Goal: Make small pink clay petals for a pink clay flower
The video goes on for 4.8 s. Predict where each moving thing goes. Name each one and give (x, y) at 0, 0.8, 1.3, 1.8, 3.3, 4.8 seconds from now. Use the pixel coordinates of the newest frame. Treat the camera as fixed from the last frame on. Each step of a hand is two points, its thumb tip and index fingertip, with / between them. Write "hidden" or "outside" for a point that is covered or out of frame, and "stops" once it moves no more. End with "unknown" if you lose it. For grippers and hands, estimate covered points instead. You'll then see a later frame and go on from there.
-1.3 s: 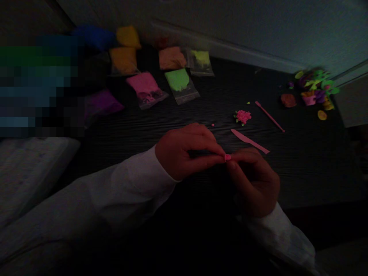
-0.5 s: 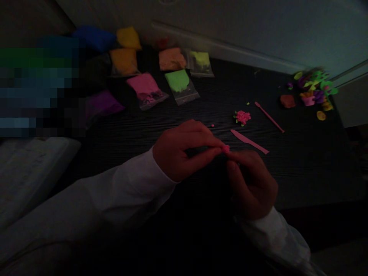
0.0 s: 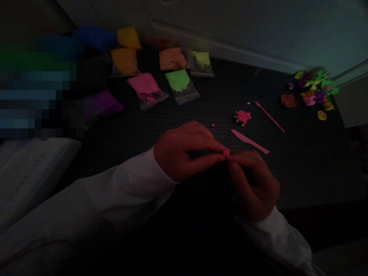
small pink clay piece: (227, 153) (231, 158) (230, 160) (228, 151) hidden hidden
left hand: (222, 160)/(229, 154) (224, 165)/(231, 159) (226, 165)/(228, 161) (225, 156)/(227, 153) unknown
right hand: (233, 169)/(228, 159) (234, 163)/(232, 157) (230, 168)/(230, 158) (247, 158)/(247, 143) unknown

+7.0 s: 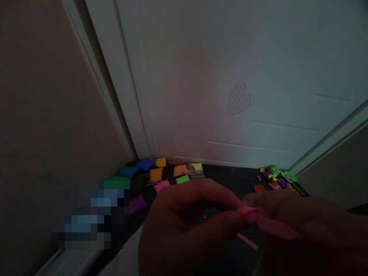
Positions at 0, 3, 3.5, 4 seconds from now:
small pink clay piece: (248, 215) (252, 252) hidden hidden

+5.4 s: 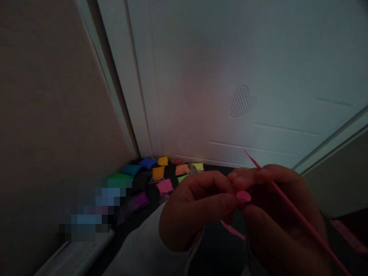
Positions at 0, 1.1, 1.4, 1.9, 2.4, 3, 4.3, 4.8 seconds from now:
small pink clay piece: (244, 197) (249, 195) (248, 194) (240, 188) (235, 185) (235, 188) (240, 191) (242, 191)
pink spatula sculpting tool: (296, 212) (291, 207) (290, 210) (283, 210) (276, 164) (305, 228) hidden hidden
left hand: (233, 200)/(237, 199) (239, 203)/(242, 191) (237, 195)/(241, 190) (231, 190)/(235, 186) (231, 188)/(231, 187) (231, 189)/(230, 186) (236, 190)/(235, 188) (236, 192)/(235, 187)
right hand: (246, 212)/(264, 181) (247, 203)/(268, 180) (245, 205)/(265, 179) (241, 197)/(258, 178) (317, 204)/(282, 179) (323, 252)/(320, 242) unknown

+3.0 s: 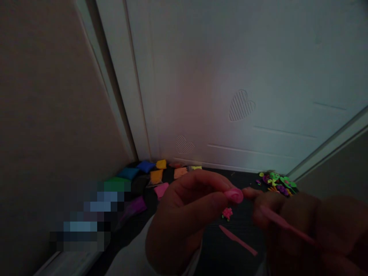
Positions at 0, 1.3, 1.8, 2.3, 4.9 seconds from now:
small pink clay piece: (234, 195) (240, 199) (241, 199) (242, 198) (233, 192)
pink spatula sculpting tool: (308, 239) hidden hidden hidden (284, 226)
left hand: (231, 197)/(230, 194) (236, 198)/(235, 195) (235, 200)/(234, 195) (237, 201)/(235, 195) (226, 193)/(228, 186)

